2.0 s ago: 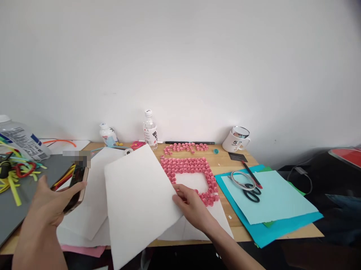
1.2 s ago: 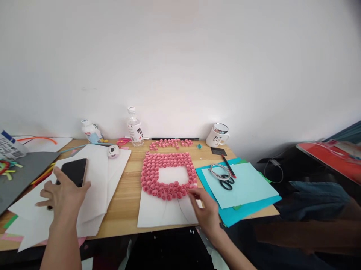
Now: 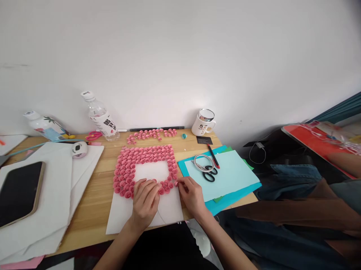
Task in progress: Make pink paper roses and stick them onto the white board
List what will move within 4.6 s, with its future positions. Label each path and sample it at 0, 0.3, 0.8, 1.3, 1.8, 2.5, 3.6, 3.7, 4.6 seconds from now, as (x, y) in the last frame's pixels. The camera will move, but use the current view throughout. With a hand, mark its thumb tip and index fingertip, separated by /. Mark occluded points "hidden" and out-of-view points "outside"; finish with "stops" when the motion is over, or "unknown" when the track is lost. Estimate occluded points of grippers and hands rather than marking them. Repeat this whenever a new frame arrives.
pink paper rose: hidden hidden hidden hidden hidden hidden (174, 132) (175, 133) (134, 167)
left hand: (155, 191)/(163, 187) (133, 185)/(138, 180) (109, 181)/(109, 172) (110, 180)/(111, 172) (108, 180)/(103, 171) (109, 175)/(104, 169) (99, 149)/(100, 148) (100, 149)/(101, 148) (102, 151)/(104, 148)
right hand: (181, 184)/(176, 183) (181, 183)/(175, 184) (178, 182)/(174, 183) (179, 182)/(176, 180) (175, 178)/(177, 177) (176, 179)/(178, 176) (176, 135)/(172, 136) (175, 136)/(172, 136) (139, 168)/(138, 171)

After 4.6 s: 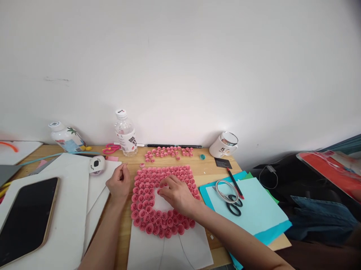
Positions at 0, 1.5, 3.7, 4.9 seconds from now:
right hand: (163, 191)/(162, 196) (165, 197)/(155, 195) (164, 192)/(163, 197) (187, 161)/(184, 161)

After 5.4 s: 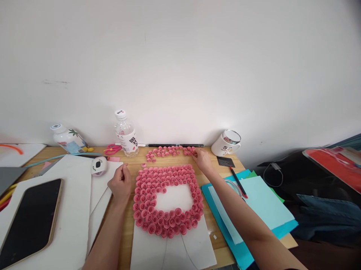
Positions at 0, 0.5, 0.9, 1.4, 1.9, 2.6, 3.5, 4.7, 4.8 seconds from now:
pink paper rose: (195, 153) (186, 168) (170, 190) (167, 188) (165, 189) (164, 185) (163, 187) (168, 187) (167, 186)
left hand: (125, 167)/(125, 164) (125, 167)/(125, 164) (125, 167)/(126, 164) (125, 168)/(126, 164) (126, 168)/(127, 164) (132, 168)/(133, 165) (132, 166)/(134, 163) stops
right hand: (194, 155)/(193, 155) (187, 168)/(186, 170) (174, 190)/(173, 194) (176, 191)/(172, 193) (168, 191)/(167, 192) (169, 188)/(167, 192) (173, 192)/(167, 194) (177, 189)/(171, 191) (177, 189)/(171, 191)

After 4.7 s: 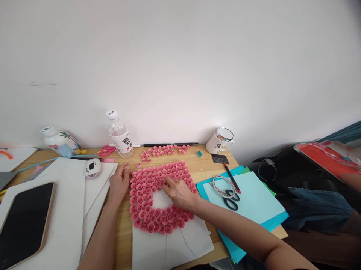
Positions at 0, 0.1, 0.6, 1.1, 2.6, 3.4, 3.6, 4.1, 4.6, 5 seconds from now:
pink paper rose: hidden hidden hidden (182, 150) (168, 184) stops
right hand: (172, 188)/(166, 190) (172, 188)/(166, 191) (181, 170)/(178, 171) (185, 153)/(183, 153) (171, 188)/(169, 190) (173, 186)/(166, 186) (173, 198)/(165, 187) (174, 197)/(164, 188) (188, 150)/(184, 149) (189, 151)/(187, 154)

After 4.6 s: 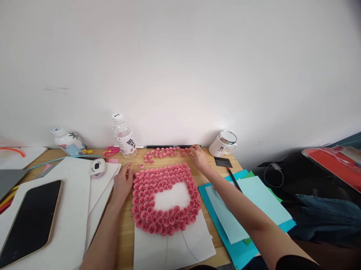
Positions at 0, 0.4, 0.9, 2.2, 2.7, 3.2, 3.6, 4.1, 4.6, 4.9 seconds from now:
pink paper rose: (188, 151) (189, 151) (191, 160) (175, 185) (175, 186) (175, 186) (175, 186) (175, 186) (175, 186) hidden
pink paper rose: hidden hidden hidden hidden hidden hidden (182, 151) (186, 159) (180, 185) (179, 185)
right hand: (191, 152)/(187, 151) (192, 154)/(190, 156) (192, 159)/(191, 161) (178, 186)/(176, 192) (180, 188)/(174, 190) (190, 163)/(186, 162) (184, 155)/(182, 156) (187, 159)/(185, 161) (182, 186)/(180, 189) (182, 186)/(179, 190)

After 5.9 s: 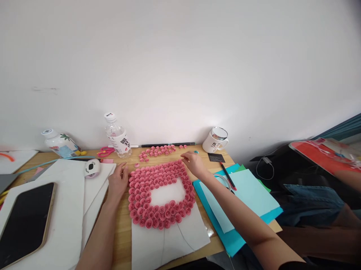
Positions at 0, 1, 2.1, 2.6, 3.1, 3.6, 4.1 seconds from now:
pink paper rose: hidden (176, 149) (183, 165) (179, 179) stops
right hand: (184, 159)/(180, 158) (180, 152)/(175, 153) (182, 166)/(182, 168) (179, 179)/(179, 182) (178, 179)/(176, 181) (178, 179)/(177, 183) (189, 149)/(185, 147)

